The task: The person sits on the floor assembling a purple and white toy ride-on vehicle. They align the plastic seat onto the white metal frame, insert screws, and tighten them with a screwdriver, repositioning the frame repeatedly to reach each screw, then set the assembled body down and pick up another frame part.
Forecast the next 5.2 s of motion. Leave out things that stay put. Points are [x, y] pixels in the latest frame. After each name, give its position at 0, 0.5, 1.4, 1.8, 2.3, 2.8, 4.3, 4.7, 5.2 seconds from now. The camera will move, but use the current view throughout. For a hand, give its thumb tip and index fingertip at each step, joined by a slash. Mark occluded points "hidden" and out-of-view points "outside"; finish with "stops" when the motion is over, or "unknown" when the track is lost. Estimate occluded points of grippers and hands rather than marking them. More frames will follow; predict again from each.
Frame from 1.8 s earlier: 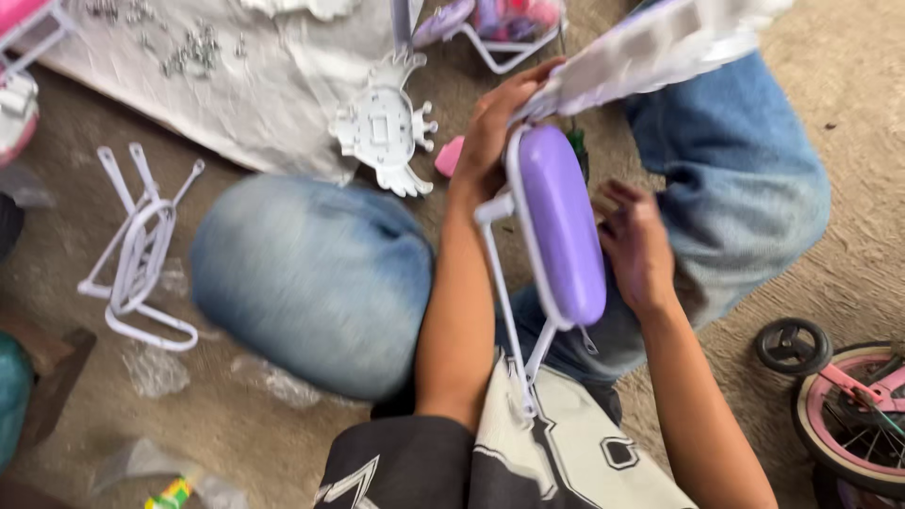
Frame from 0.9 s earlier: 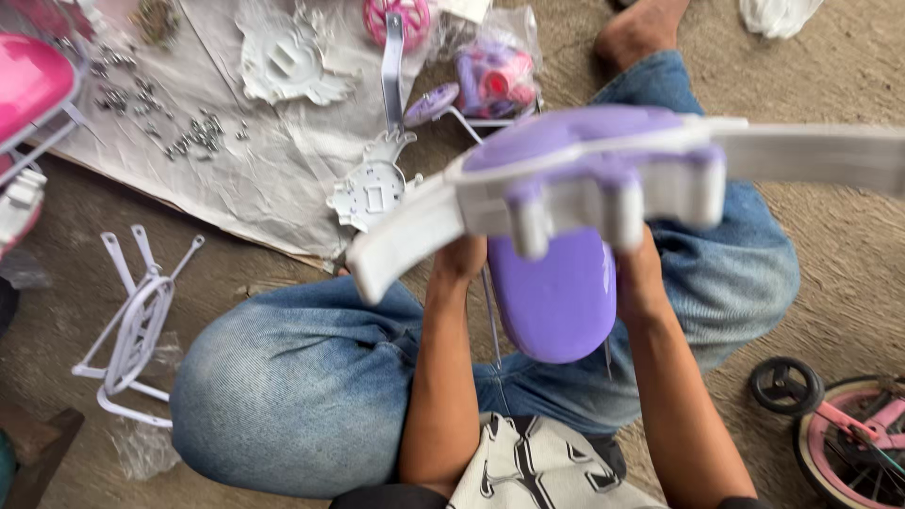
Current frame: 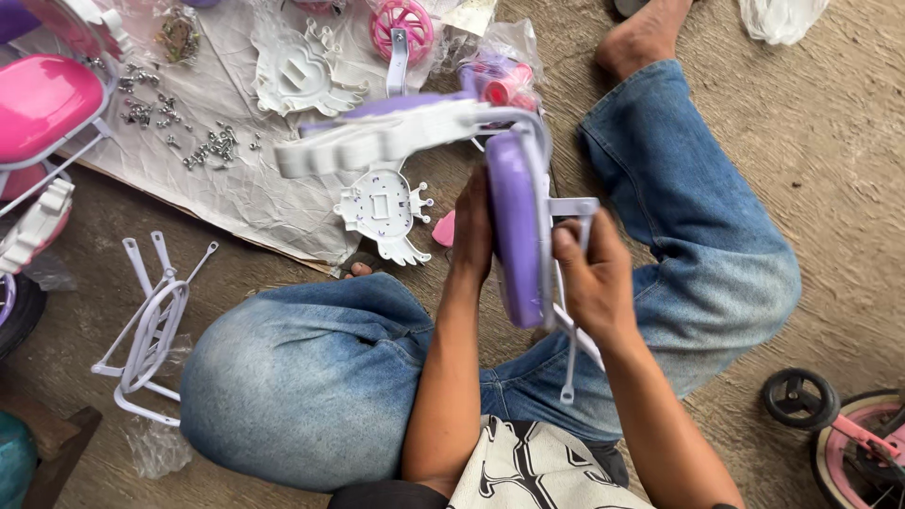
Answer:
purple seat on white metal frame with winged backrest: [526, 226] [501, 223] [505, 216] [509, 210] [508, 212] [526, 203] [561, 204] [620, 159] [677, 213]
left hand: [469, 169]/[505, 170] [450, 175]/[486, 167] [497, 190]/[475, 146] [535, 209]/[498, 149] [541, 201]/[504, 160] [542, 232]/[538, 197] [489, 163]/[479, 149] [528, 190]/[531, 168] [574, 268]/[555, 214]
right hand: [559, 229]/[562, 225] [548, 225]/[534, 207] [530, 260]/[534, 219] [536, 267]/[543, 225] [542, 266]/[544, 240] [564, 244]/[558, 222] [606, 213]/[579, 217] [654, 213]/[666, 186] [705, 243]/[725, 213]

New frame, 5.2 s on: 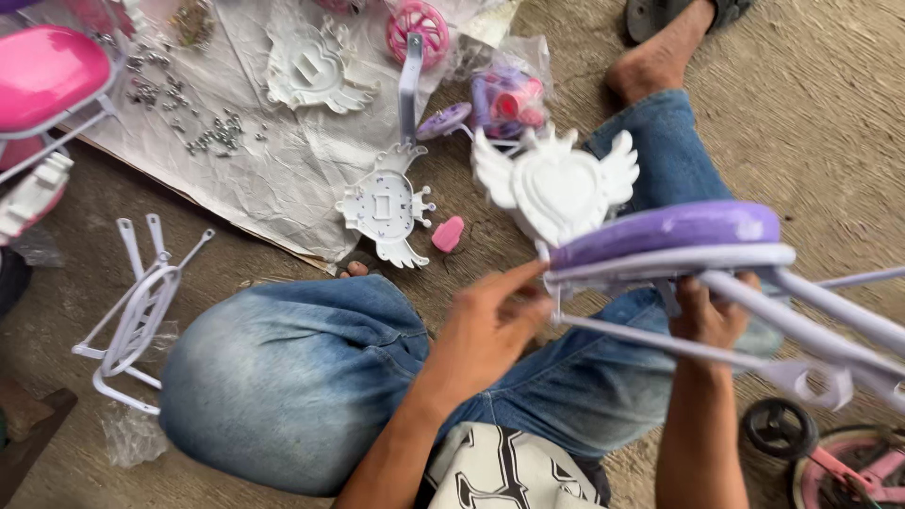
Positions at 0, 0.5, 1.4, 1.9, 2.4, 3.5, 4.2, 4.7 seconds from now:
purple seat on white metal frame with winged backrest: [665, 246] [600, 319] [541, 327] [550, 347] [547, 365] [506, 465] [512, 394] [492, 389]
left hand: [559, 295]/[543, 240] [580, 363]/[520, 345] [499, 351]/[465, 335] [503, 354]/[470, 343] [471, 322]/[544, 298] [477, 406]/[511, 424] [371, 317]/[448, 301] [402, 311]/[484, 308]
right hand: [693, 276]/[714, 247] [612, 347]/[624, 287] [562, 360]/[578, 300] [595, 350]/[583, 316] [611, 366]/[585, 322] [555, 477]/[563, 448] [582, 406]/[566, 355] [607, 406]/[571, 292]

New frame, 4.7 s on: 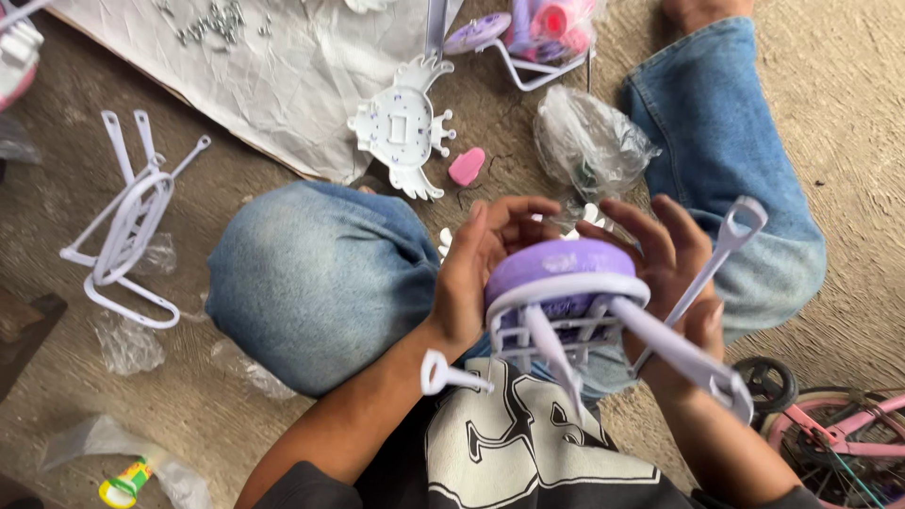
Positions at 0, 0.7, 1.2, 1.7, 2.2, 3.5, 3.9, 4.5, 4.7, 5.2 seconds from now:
purple seat on white metal frame with winged backrest: [566, 291] [543, 399] [524, 405] [520, 335] [595, 249] [605, 191] [569, 151] [592, 90] [667, 46] [631, 39]
left hand: [472, 203]/[552, 212] [541, 322]/[568, 323] [503, 333]/[526, 341] [458, 266]/[507, 262] [480, 247]/[528, 278] [486, 286]/[521, 210] [529, 261]/[511, 212] [575, 252]/[592, 177] [604, 132]/[707, 97] [578, 134]/[650, 99]
right hand: [719, 303]/[663, 194] [594, 488]/[607, 459] outside/[576, 498] [573, 363]/[574, 326] [697, 201]/[694, 169] [721, 99]/[712, 62] [696, 68]/[677, 20] outside [890, 391]/outside [651, 397]/[654, 378]

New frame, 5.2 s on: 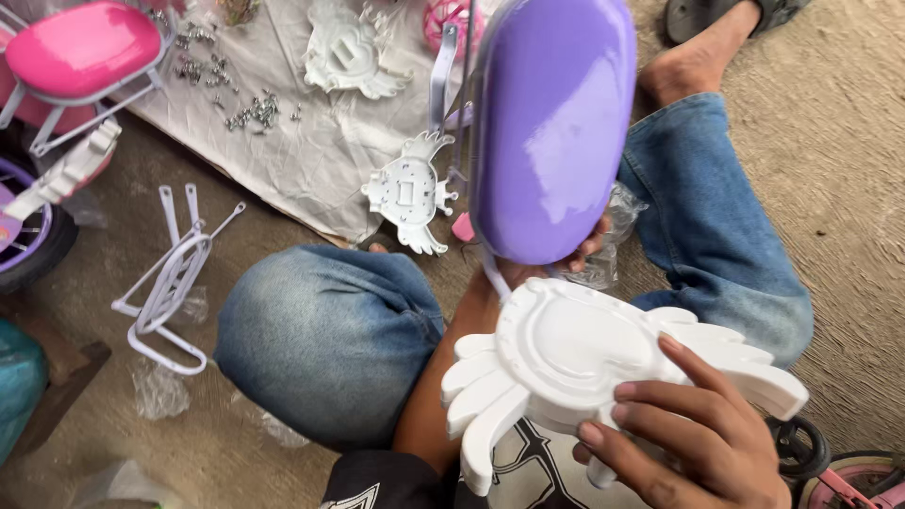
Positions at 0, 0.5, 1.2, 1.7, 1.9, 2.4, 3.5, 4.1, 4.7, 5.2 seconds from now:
purple seat on white metal frame with winged backrest: [552, 124] [535, 147] [562, 208] [531, 264] [509, 275] [499, 250] [523, 254] [597, 235] [589, 149] [329, 118]
left hand: [523, 201]/[592, 167] [526, 219]/[579, 193] [541, 268]/[579, 248] [547, 301]/[576, 284] [535, 311]/[561, 292] [510, 286]/[540, 272] [530, 285]/[559, 286] [528, 286]/[521, 278] [483, 313]/[415, 197] [331, 222]/[345, 177]
right hand: [593, 447]/[586, 426] [543, 471]/[524, 458] [678, 240]/[634, 197] [616, 291]/[612, 240] [593, 304]/[589, 253] [572, 271]/[572, 229] [586, 327]/[577, 237] [656, 401]/[643, 252] [620, 236]/[625, 179] [385, 177]/[383, 160]

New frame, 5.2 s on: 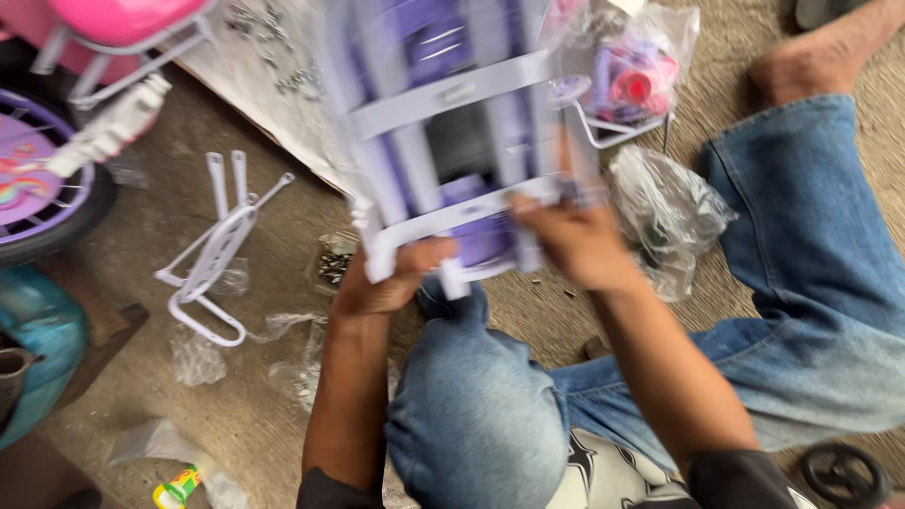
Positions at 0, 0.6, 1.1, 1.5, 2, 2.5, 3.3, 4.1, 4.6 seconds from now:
purple seat on white metal frame with winged backrest: [450, 120] [211, 192] [285, 242] [306, 240] [322, 243] [301, 235] [328, 174] [342, 155] [339, 153]
small silver screw: hidden hidden hidden hidden hidden [283, 53] [361, 185] stops
left hand: [447, 248]/[456, 190] [266, 256]/[282, 226] [329, 306]/[321, 293] [368, 308]/[329, 297] [347, 304]/[363, 295] [322, 287]/[338, 278] [356, 236]/[354, 226] [376, 216]/[375, 198] [375, 217]/[368, 198]
right hand: [506, 195]/[500, 171] [498, 215]/[501, 193] [373, 80]/[378, 73] [297, 54]/[289, 43] [279, 47]/[272, 42] [271, 52]/[267, 44] [366, 182]/[365, 174] [377, 194]/[368, 184] [375, 196]/[367, 185]

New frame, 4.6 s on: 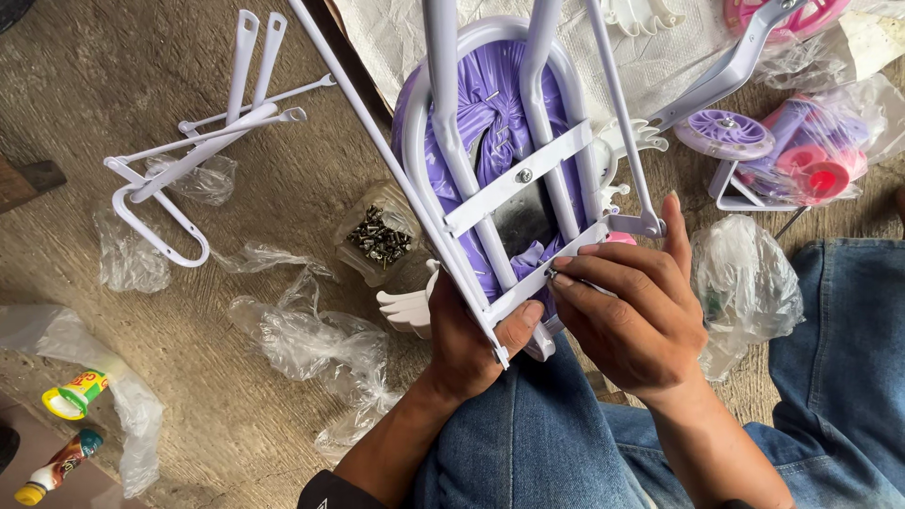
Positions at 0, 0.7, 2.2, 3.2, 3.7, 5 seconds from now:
purple seat on white metal frame with winged backrest: [506, 184] [506, 189] [534, 202] [541, 204] [541, 208] [553, 207]
small silver screw: [550, 273] [550, 279] [569, 295] stops
left hand: [534, 307]/[527, 270] [530, 320]/[523, 277] [550, 335]/[514, 274] [552, 336]/[511, 278] [556, 334]/[509, 265] [558, 333]/[513, 265]
right hand: [554, 288]/[560, 280] [551, 284]/[562, 279] [569, 303]/[585, 293] [573, 306]/[587, 294] [557, 308]/[583, 295] [574, 294]/[588, 290]

